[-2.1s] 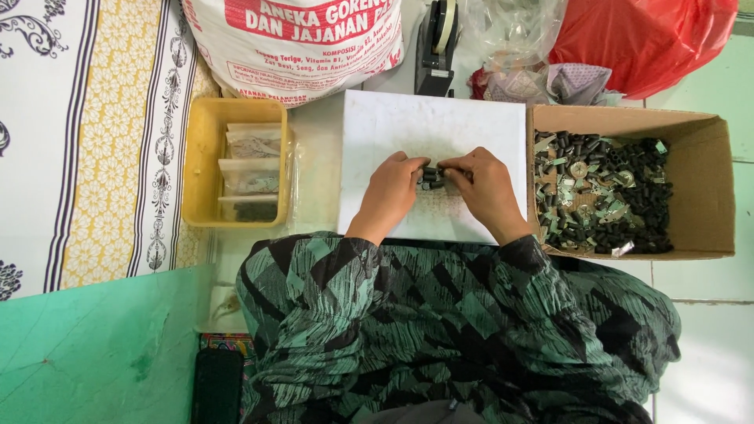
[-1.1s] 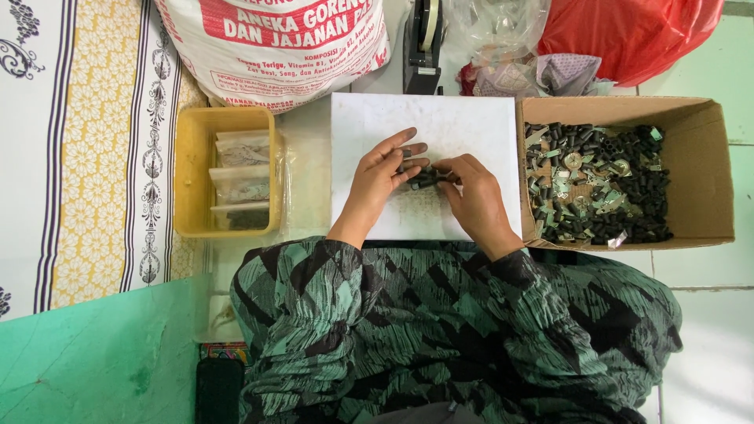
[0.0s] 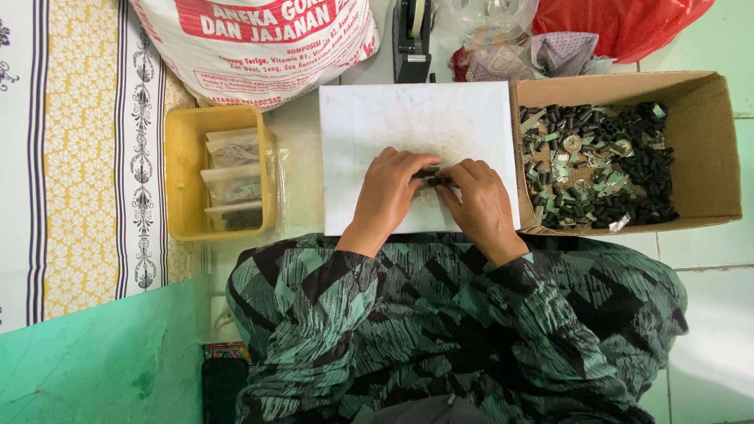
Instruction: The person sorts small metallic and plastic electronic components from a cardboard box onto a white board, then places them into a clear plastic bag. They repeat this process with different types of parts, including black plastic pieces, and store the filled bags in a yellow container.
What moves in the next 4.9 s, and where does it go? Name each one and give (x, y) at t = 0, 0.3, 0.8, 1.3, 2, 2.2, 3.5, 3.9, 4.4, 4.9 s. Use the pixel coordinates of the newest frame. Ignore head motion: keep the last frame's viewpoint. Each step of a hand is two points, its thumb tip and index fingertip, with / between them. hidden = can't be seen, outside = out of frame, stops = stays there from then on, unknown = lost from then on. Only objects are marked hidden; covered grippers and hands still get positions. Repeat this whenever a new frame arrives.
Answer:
small black plastic pieces: hidden hidden hidden hidden hidden hidden hidden hidden (572, 167) (596, 157)
left hand: (421, 179)/(438, 155) (418, 179)/(440, 159) (424, 184)/(431, 149) (504, 178)/(509, 151) (552, 204)/(564, 191) (550, 183)/(557, 173) (601, 160)/(604, 153) (594, 160)/(601, 154) (581, 171)/(587, 164) (617, 159)/(624, 148)
right hand: (442, 187)/(441, 176) (442, 183)/(446, 170) (444, 181)/(447, 165) (605, 173)/(611, 156) (580, 185)/(580, 179) (603, 176)/(603, 167) (593, 190)/(599, 193) (589, 195)/(596, 196) (588, 194)/(590, 185) (580, 194)/(583, 184)

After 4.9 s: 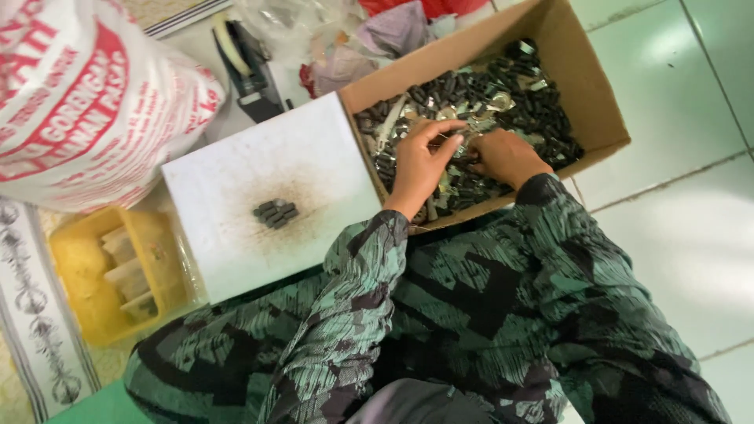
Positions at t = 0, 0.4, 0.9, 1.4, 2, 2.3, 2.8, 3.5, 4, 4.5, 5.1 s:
small black plastic pieces: (438, 141) (317, 219) (214, 249) (243, 235) (250, 230) (249, 228) (243, 219) (241, 226) hidden hidden hidden
small black cylindrical part: hidden hidden hidden (262, 242) (280, 237) (290, 228) hidden hidden hidden hidden hidden
left hand: (458, 137)/(462, 123) (338, 214)/(336, 198) (225, 242)/(223, 225) (251, 236)/(246, 224) (270, 243)/(247, 215) (272, 240)/(248, 215) (253, 221)/(249, 203) (254, 226)/(248, 207) (261, 228)/(241, 205) (335, 217)/(333, 193) (455, 156)/(462, 156)
right hand: (474, 168)/(476, 155) (476, 160)/(479, 150) (409, 144)/(412, 137) (265, 247)/(262, 242) (282, 240)/(276, 231) (297, 232)/(293, 222) (287, 213)/(280, 204) (281, 203)/(271, 199) (283, 213)/(270, 200) (445, 142)/(441, 127) (476, 141)/(470, 128)

